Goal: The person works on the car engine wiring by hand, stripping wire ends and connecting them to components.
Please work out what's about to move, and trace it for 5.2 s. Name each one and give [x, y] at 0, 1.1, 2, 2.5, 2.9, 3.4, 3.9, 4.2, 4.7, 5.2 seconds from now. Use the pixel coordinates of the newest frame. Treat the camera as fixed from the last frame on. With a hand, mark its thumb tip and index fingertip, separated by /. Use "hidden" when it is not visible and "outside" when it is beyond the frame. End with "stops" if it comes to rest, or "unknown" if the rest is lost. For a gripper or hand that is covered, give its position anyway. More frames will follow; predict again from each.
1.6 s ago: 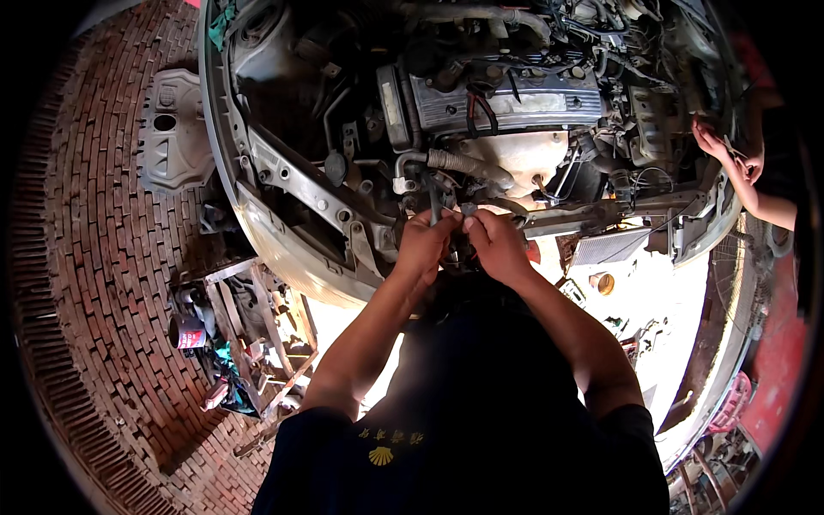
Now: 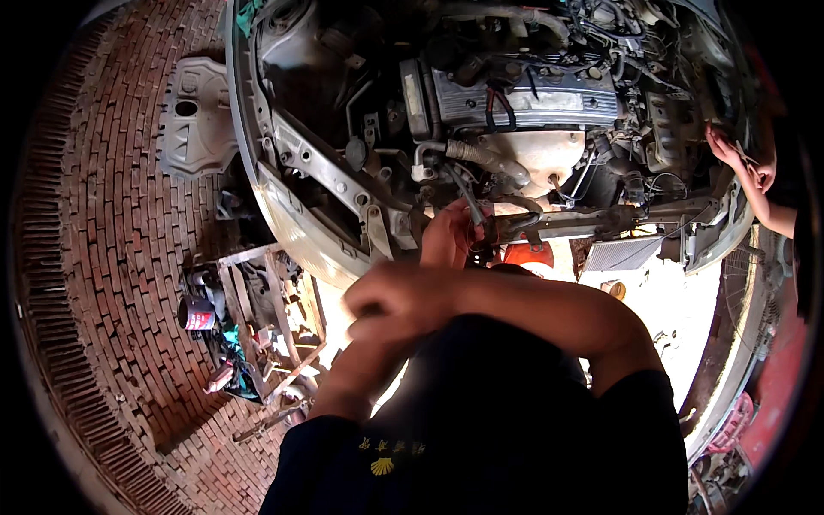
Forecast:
grey-sleeved wiring harness: [471, 203] [445, 162] [470, 187] [481, 189] [466, 179] [459, 176] [472, 191] [467, 192] [464, 180] [456, 180]
left hand: [457, 207]/[477, 198] [475, 215]/[469, 211] [483, 213]/[469, 186] [480, 197]/[476, 177] [473, 190]/[476, 193] [468, 185]/[468, 176] [471, 207]/[472, 202] [480, 221]/[482, 213] [474, 190]/[477, 207] [460, 188]/[472, 206]
right hand: [360, 340]/[378, 322] [472, 140]/[471, 151] [485, 206]/[485, 205] [483, 209]/[483, 209] [484, 210]/[483, 210] [485, 213]/[487, 213] [489, 220]/[486, 211] [488, 218]/[484, 209] [481, 215]/[485, 214] [479, 216]/[482, 215]

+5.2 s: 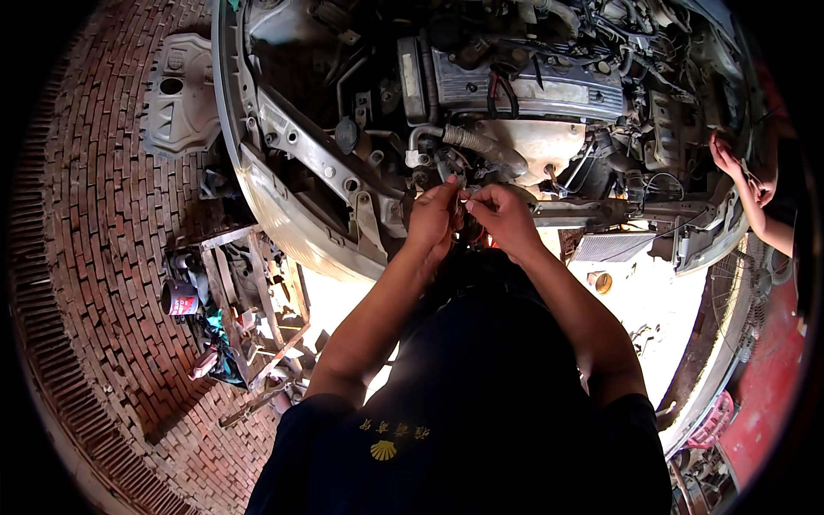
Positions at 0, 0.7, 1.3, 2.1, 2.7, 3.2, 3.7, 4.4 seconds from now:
grey-sleeved wiring harness: [452, 173] [450, 173] [471, 197] stops
roll of black electrical tape: [505, 64] [505, 64] [515, 75] [494, 209] [496, 252] [507, 258] [501, 239] [499, 268]
left hand: [451, 176]/[463, 195] [446, 180]/[461, 198] [453, 221]/[444, 198] [483, 224]/[484, 210] [494, 263]/[484, 259] [502, 264]/[504, 265] [491, 246]/[488, 238] [489, 266]/[488, 267]
right hand: [470, 205]/[473, 204] [475, 199]/[476, 196] [516, 87]/[526, 76] [506, 212]/[501, 206] [509, 252]/[499, 254] [511, 258]/[521, 267] [508, 252]/[513, 248] [498, 279]/[515, 275]

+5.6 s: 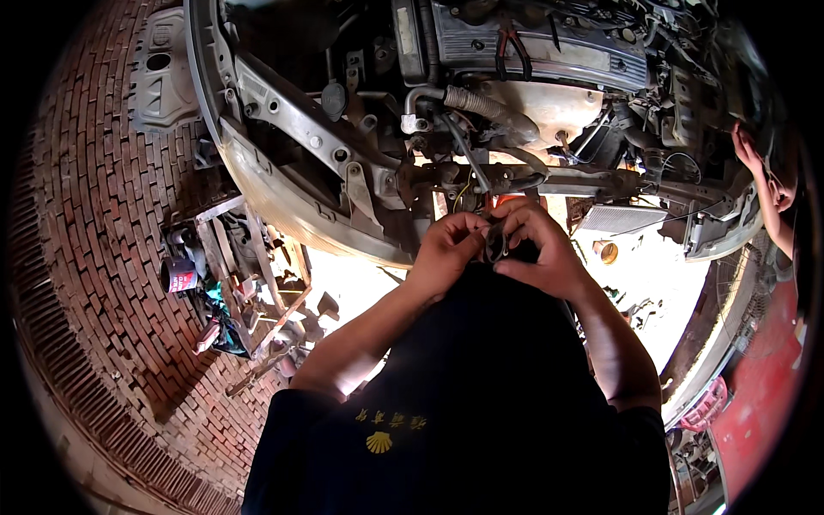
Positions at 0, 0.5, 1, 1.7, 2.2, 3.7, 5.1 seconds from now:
grey-sleeved wiring harness: [475, 167] [475, 167] [476, 172] [446, 171] [426, 169] [454, 141] [482, 139]
roll of black electrical tape: [496, 241] [509, 224] [508, 201] [503, 194] [465, 194] [486, 123] [514, 132]
left hand: [486, 231]/[492, 233] [489, 222]/[489, 219] [488, 210]/[487, 210] [457, 190]/[470, 191] [418, 187]/[456, 185] [453, 180]/[455, 181] [467, 163]/[471, 145]
right hand: [499, 267]/[504, 227] [499, 231]/[508, 225] [502, 207]/[516, 210] [501, 185]/[497, 187] [466, 182]/[461, 186] [467, 127]/[485, 129] [495, 140]/[496, 134]

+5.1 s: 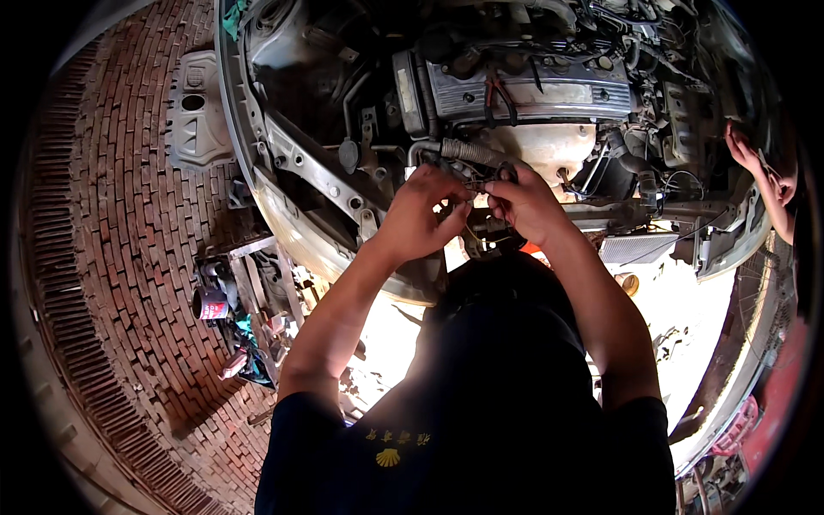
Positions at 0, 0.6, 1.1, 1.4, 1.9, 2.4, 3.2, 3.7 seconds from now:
grey-sleeved wiring harness: [471, 184] [481, 173] [487, 171] [487, 171] [476, 158] [457, 149] [482, 163] hidden
roll of black electrical tape: [506, 175] [511, 158] [512, 160] [514, 159] [494, 189] [484, 168] hidden hidden
left hand: [462, 207]/[465, 190] [475, 183]/[474, 166] [475, 185]/[478, 173] [477, 185]/[474, 177] [466, 160]/[459, 151] [450, 150]/[445, 150] [456, 165]/[461, 160] [456, 140]/[457, 141]
right hand: [489, 183]/[491, 178] [496, 168]/[504, 164] [498, 167]/[500, 163] [498, 168]/[505, 169] [481, 205]/[483, 164] [468, 179]/[478, 158] [474, 196]/[478, 169] [456, 167]/[474, 165]

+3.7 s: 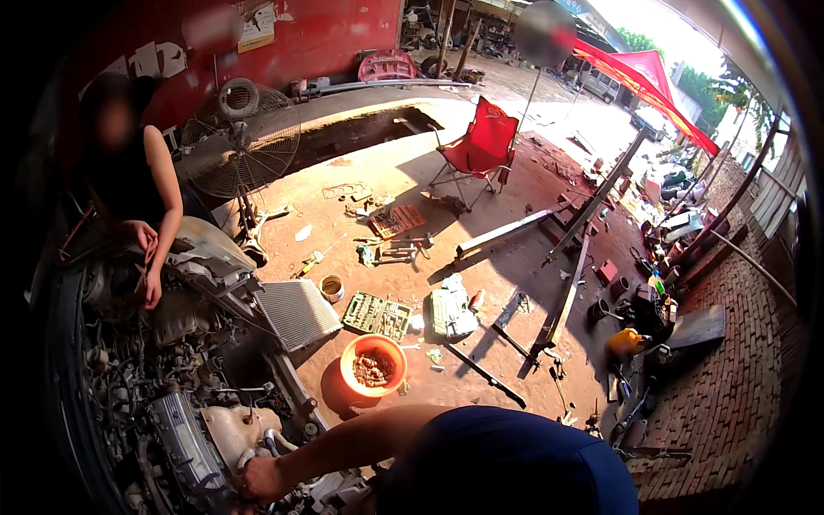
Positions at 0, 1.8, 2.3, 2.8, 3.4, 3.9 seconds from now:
left hand: [244, 506]/[249, 504] [253, 499]/[252, 502] [255, 497]/[251, 500] [258, 499]/[255, 498] [254, 505]/[253, 505] [250, 502]/[249, 501]

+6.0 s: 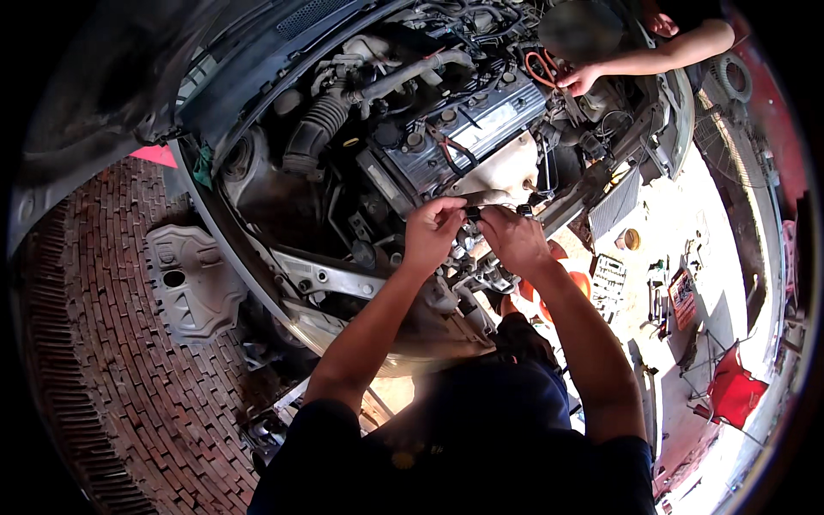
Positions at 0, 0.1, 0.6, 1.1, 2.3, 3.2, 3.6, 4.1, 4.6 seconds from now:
grey-sleeved wiring harness: [476, 200] [474, 199] [469, 199] [473, 201] [468, 198] [475, 198] [460, 193] [452, 190] [451, 189]
roll of black electrical tape: [474, 212] [472, 211] [469, 214] [472, 217] [464, 208] [478, 225] [466, 216] [450, 207] [452, 203]
left hand: [461, 214]/[463, 204] [459, 213]/[462, 203] [456, 209]/[457, 206] [462, 213]/[459, 209] [463, 224]/[468, 217] [462, 214]/[466, 205] [451, 207]/[450, 202] [442, 197]/[441, 193] [444, 197]/[442, 195]
right hand: [482, 225]/[487, 217] [480, 223]/[486, 216] [482, 227]/[483, 214] [485, 223]/[489, 218] [478, 217]/[474, 203] [469, 227]/[468, 212] [461, 222]/[463, 205] [459, 205]/[459, 198] [457, 202]/[457, 193]

